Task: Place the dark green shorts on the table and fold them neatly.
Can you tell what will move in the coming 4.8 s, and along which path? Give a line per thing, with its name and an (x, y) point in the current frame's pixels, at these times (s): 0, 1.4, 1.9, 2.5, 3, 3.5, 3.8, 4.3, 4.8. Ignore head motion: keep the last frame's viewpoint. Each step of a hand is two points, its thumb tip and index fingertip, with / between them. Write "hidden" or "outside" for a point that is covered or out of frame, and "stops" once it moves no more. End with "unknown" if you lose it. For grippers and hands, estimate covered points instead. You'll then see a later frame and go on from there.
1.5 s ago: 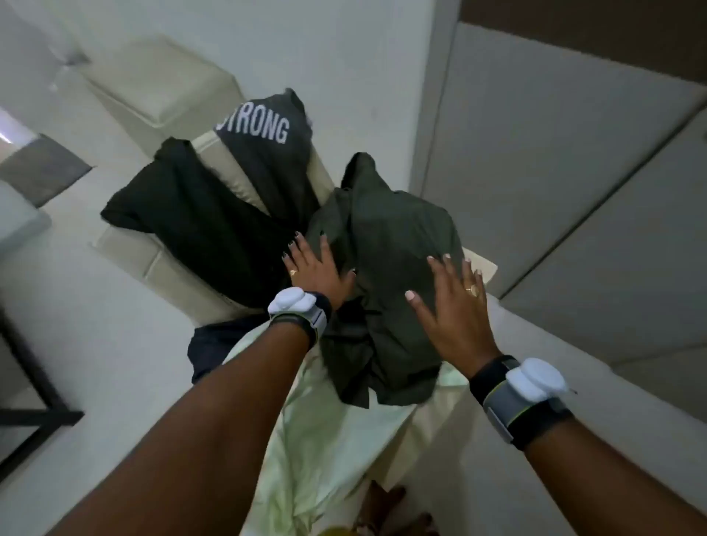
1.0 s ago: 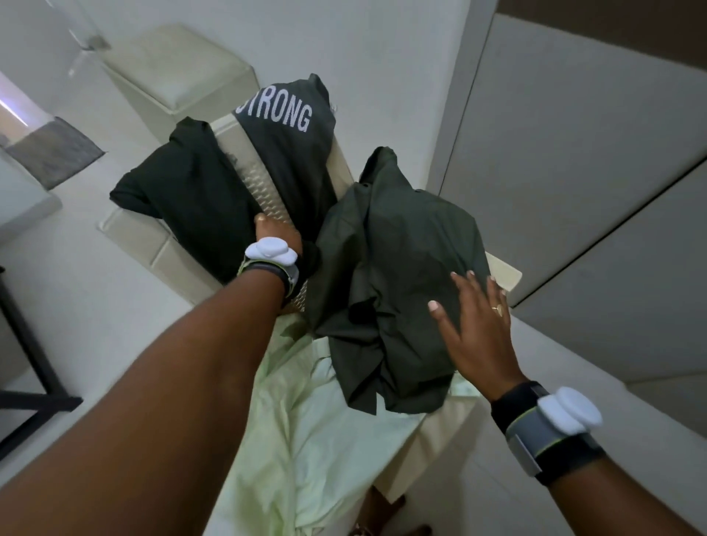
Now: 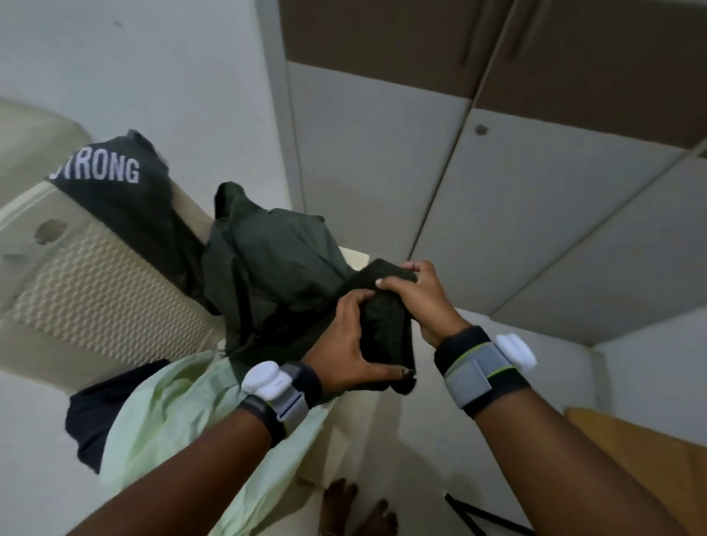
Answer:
dark green shorts: (370, 309) hidden outside outside outside outside outside outside outside
left hand: (405, 368)/(376, 293) outside outside outside outside outside outside outside outside

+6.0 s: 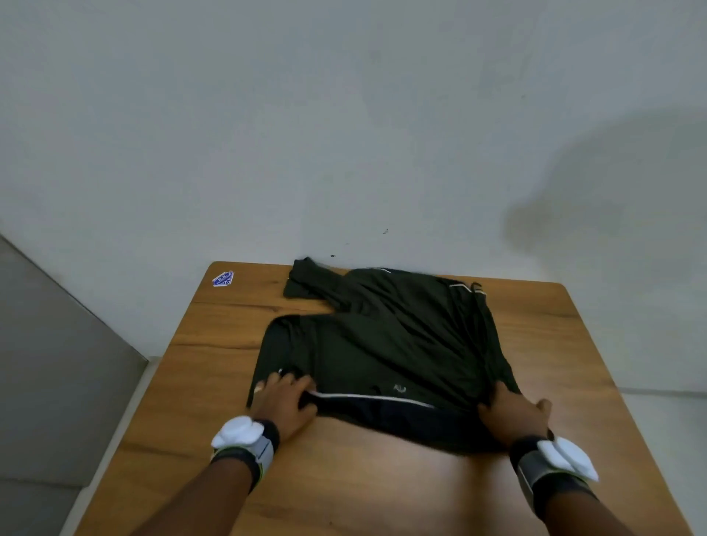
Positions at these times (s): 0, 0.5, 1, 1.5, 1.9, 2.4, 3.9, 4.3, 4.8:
dark green shorts: (387, 359) (390, 395) (395, 401) (393, 399) (391, 405) (394, 396) (385, 398) (390, 408) (390, 426)
left hand: (316, 406)/(313, 389) (320, 425)/(292, 431) (352, 349)/(337, 329) (313, 376)/(304, 373) (334, 295)/(301, 315) (308, 293)/(311, 277) (317, 431)/(312, 417) (309, 532)/(300, 433) outside/(294, 480)
right hand: (485, 402)/(494, 407) (458, 401)/(469, 383) (414, 361)/(416, 349) (392, 325)/(412, 308) (370, 375)/(362, 344) (483, 332)/(498, 325) (456, 405)/(462, 415) (459, 524)/(476, 452) (480, 525)/(483, 488)

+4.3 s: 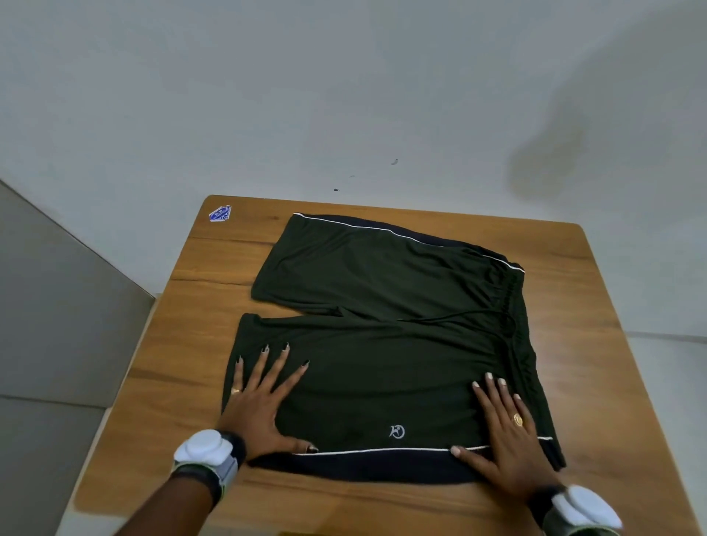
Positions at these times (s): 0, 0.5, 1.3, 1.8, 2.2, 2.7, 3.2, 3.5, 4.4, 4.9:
dark green shorts: (392, 343) (392, 359) (391, 342) (390, 346) (389, 380) (388, 413) (389, 429) (393, 429) (400, 365) (399, 365)
left hand: (313, 449)/(304, 364) (294, 467)/(298, 405) (317, 258)/(301, 230) (299, 233)/(298, 229) (228, 316)/(237, 298) (199, 450)/(210, 445) (232, 457)/(245, 432) (332, 382)/(313, 352) (273, 379)/(259, 354) (239, 392)/(235, 396)
right hand: (454, 445)/(475, 384) (474, 447)/(479, 415) (500, 276)/(506, 255) (522, 278)/(517, 267) (570, 349)/(569, 340) (567, 468)/(569, 450) (548, 478)/(549, 456) (451, 397)/(460, 362) (470, 358)/(485, 332) (468, 359)/(484, 331)

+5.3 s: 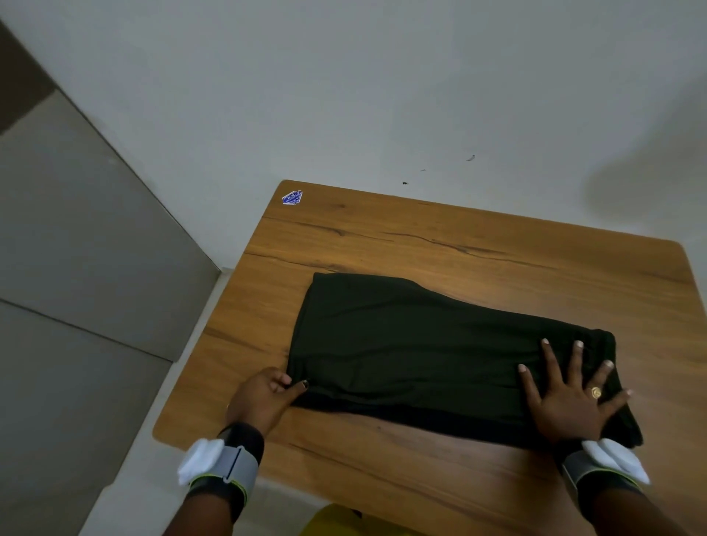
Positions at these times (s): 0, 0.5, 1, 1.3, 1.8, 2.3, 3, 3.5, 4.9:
dark green shorts: (453, 362) (453, 362) (452, 354) (452, 351) (447, 354) (446, 360) (448, 356) (436, 362) (454, 376)
left hand: (307, 385)/(291, 385) (260, 394)/(271, 387) (347, 323)/(334, 295) (333, 298)/(328, 275) (312, 366)/(296, 367) (303, 356)/(276, 337) (334, 276)/(292, 253) (359, 280)/(358, 269) (391, 341)/(382, 306)
right hand: (527, 369)/(549, 343) (527, 367)/(550, 343) (518, 372)/(537, 342) (519, 374)/(536, 341) (605, 433)/(629, 430) (612, 433)/(653, 423) (500, 350)/(508, 325) (423, 290)/(418, 278) (583, 377)/(595, 387)

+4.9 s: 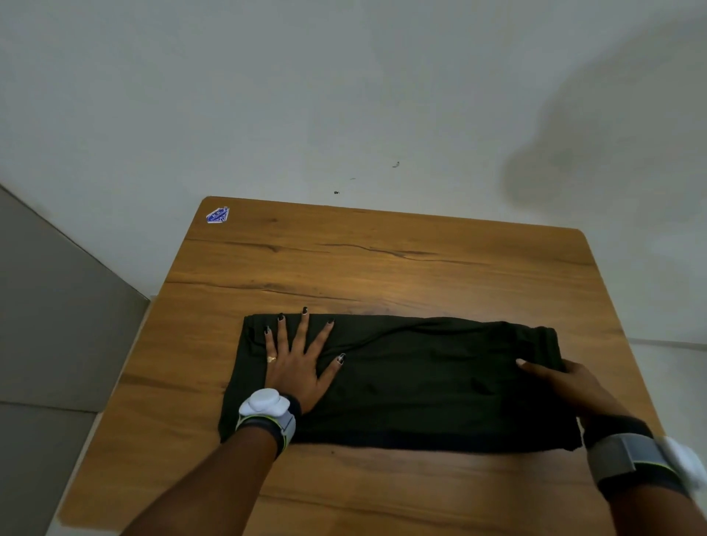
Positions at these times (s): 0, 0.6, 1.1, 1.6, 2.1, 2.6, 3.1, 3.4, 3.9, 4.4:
dark green shorts: (403, 384) (316, 375) (301, 375) (306, 375) (305, 375) (295, 385) (362, 348) (486, 320) (539, 300) (546, 285)
left hand: (338, 358)/(326, 322) (247, 296)/(290, 312) (257, 342)/(255, 330) (236, 344)/(228, 330) (241, 344)/(205, 313) (294, 373)/(268, 340) (345, 338)/(336, 305) (409, 358)/(397, 317) (473, 333)/(453, 296) (466, 341)/(454, 298)
right hand: (518, 366)/(529, 372) (274, 323)/(296, 303) (320, 381)/(325, 373) (357, 446)/(357, 402) (345, 429)/(348, 413) (306, 393)/(301, 353) (367, 353)/(374, 315) (482, 323)/(508, 306) (534, 299)/(569, 297) (541, 284)/(576, 285)

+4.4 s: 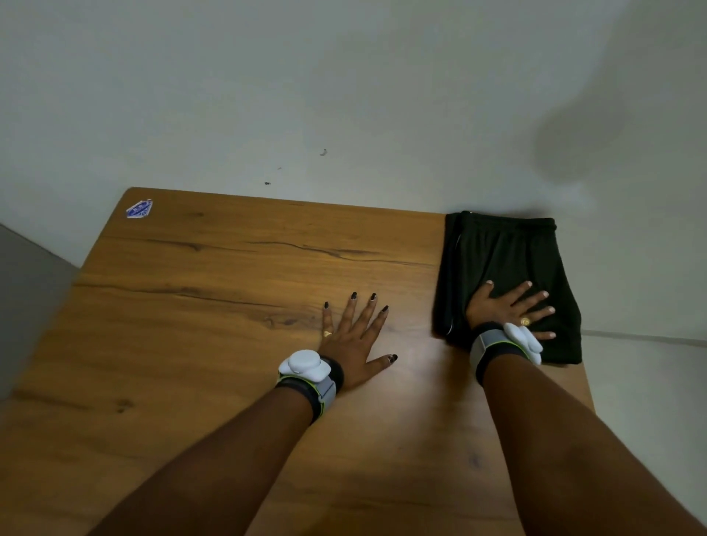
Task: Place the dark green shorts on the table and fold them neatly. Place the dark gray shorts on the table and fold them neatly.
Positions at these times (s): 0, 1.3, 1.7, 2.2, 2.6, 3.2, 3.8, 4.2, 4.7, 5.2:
dark gray shorts: hidden hidden hidden hidden hidden outside outside outside (203, 500) (198, 459)
left hand: (393, 354)/(386, 305) outside outside outside outside outside outside (18, 377)/(19, 380) (233, 353)/(230, 319) (148, 383)/(151, 386)
right hand: (488, 288)/(528, 290) outside outside outside outside outside outside (359, 301)/(363, 257) (278, 353)/(273, 348) (286, 348)/(277, 336)

